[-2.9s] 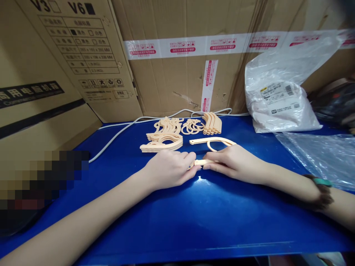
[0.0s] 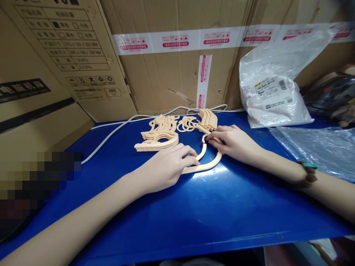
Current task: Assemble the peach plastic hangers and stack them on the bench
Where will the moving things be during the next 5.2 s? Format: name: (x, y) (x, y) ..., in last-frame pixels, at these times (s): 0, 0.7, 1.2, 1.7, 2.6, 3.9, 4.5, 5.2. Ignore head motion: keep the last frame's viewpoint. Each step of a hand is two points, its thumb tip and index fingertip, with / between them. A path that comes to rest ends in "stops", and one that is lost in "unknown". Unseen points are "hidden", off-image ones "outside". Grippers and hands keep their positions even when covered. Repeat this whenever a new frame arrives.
peach plastic folding hanger: (206, 151) (208, 152) (207, 152) (205, 158) (192, 172) (187, 163) stops
left hand: (182, 164)/(198, 167) (194, 167)/(200, 166) (192, 167)/(201, 167) (186, 166)/(204, 164) (193, 164)/(192, 157) (186, 155)/(186, 157) (184, 155)/(184, 158) (183, 155)/(183, 157)
right hand: (211, 141)/(206, 141) (210, 142)/(206, 143) (210, 144)/(208, 145) (206, 151)/(209, 154) (200, 186)/(203, 177) (204, 159)/(209, 163) (182, 123)/(182, 123) (164, 122)/(173, 120)

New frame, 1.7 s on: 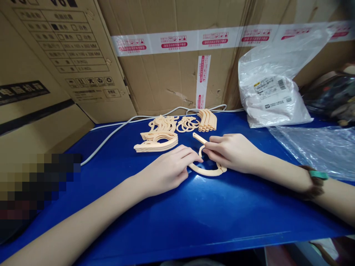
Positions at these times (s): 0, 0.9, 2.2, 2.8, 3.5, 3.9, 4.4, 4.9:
peach plastic folding hanger: (205, 158) (192, 173) (186, 164) stops
peach hanger end extension with clip: hidden hidden hidden hidden hidden hidden (169, 120) (206, 122)
left hand: (186, 167)/(203, 164) (193, 164)/(192, 157) (185, 156)/(186, 158) (183, 156)/(183, 158) stops
right hand: (206, 152)/(209, 154) (200, 187)/(203, 177) (203, 160)/(209, 163) (181, 123)/(181, 123) (164, 122)/(172, 120) (164, 122)/(172, 120) (164, 114)/(171, 114) (200, 113)/(203, 119)

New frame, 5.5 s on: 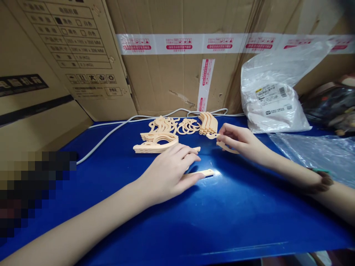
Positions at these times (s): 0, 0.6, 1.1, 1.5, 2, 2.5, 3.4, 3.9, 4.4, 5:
peach hanger end extension with clip: (223, 143) (218, 145) (218, 151) (218, 157) (218, 157) (217, 157) (218, 159) (218, 162) (220, 163) (221, 164)
left hand: (202, 176)/(200, 164) (201, 178)/(198, 177) (202, 170)/(199, 171) (200, 166)/(199, 168) (200, 165)/(199, 167) (199, 167)/(202, 165) (199, 168)/(200, 166) (199, 169)/(202, 167) (200, 170)/(201, 171) (200, 170)/(201, 172)
right hand: (218, 137)/(222, 141) (216, 140)/(211, 153) (218, 150)/(220, 163) (216, 156)/(218, 168) (214, 156)/(219, 168) (209, 163)/(214, 169) (211, 164)/(208, 166) (213, 166)/(207, 162) stops

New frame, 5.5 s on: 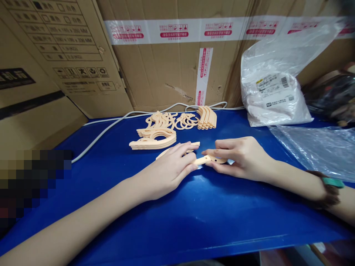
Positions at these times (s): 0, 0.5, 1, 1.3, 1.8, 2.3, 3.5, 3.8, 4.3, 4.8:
peach plastic folding hanger: (190, 157) (190, 158) (191, 159) (191, 159) (193, 163) (194, 168) (192, 169) (192, 169) (192, 165) (192, 163)
peach hanger end extension with clip: (220, 160) (221, 162) (221, 163) (221, 163) (227, 165) (220, 165) (200, 173) (198, 178) hidden hidden
left hand: (198, 166)/(198, 169) (198, 169)/(196, 172) (199, 170)/(197, 173) (199, 169)/(197, 173) (196, 166)/(197, 167) (195, 169)/(201, 160) (195, 161)/(198, 153) (195, 161)/(198, 153) (196, 164)/(199, 155) (191, 157)/(200, 155)
right hand: (210, 163)/(204, 157) (210, 165)/(207, 163) (210, 166)/(206, 164) (211, 166)/(206, 164) (218, 180)/(214, 175) (226, 182)/(219, 183) (213, 195)/(211, 187) (213, 195)/(202, 189) (214, 186)/(200, 182) (208, 173)/(203, 166)

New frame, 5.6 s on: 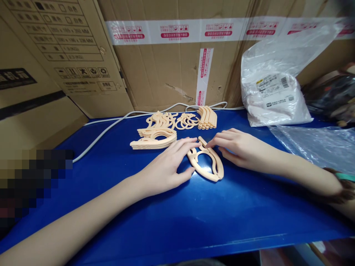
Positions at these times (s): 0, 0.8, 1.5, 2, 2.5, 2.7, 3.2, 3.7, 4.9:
peach plastic folding hanger: (204, 160) (203, 167) (165, 126) (155, 132) stops
left hand: (193, 169)/(202, 147) (205, 189)/(202, 148) (163, 141)/(163, 106) (153, 142)/(156, 115) (155, 143)/(157, 116) (156, 143)/(157, 116) (156, 143)/(157, 117) (156, 143)/(157, 116) (197, 175)/(200, 155)
right hand: (217, 149)/(208, 150) (213, 162)/(205, 150) (214, 152)/(208, 147) (212, 159)/(204, 152) (212, 159)/(204, 151) (212, 159)/(204, 151) (212, 159)/(205, 151) (212, 159)/(204, 151) (214, 153)/(207, 148)

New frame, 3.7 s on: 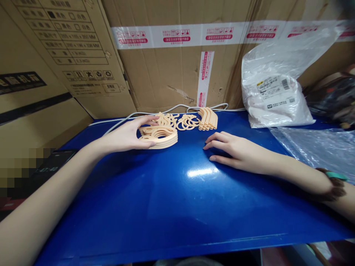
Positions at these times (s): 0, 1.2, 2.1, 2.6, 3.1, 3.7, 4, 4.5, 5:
peach plastic hanger hook: hidden hidden (183, 123) (183, 127) (194, 151) (200, 166) stops
left hand: (158, 143)/(158, 117) (196, 175)/(200, 155) (195, 175)/(199, 156) (195, 175)/(199, 156) (194, 172)/(202, 166) (194, 172)/(198, 171) stops
right hand: (212, 159)/(204, 151) (214, 154)/(207, 148) (189, 129)/(188, 129) (186, 131)/(187, 134) (203, 158)/(201, 161) (209, 156)/(208, 156) (216, 130)/(213, 126) (218, 129)/(212, 116) (221, 127)/(216, 114)

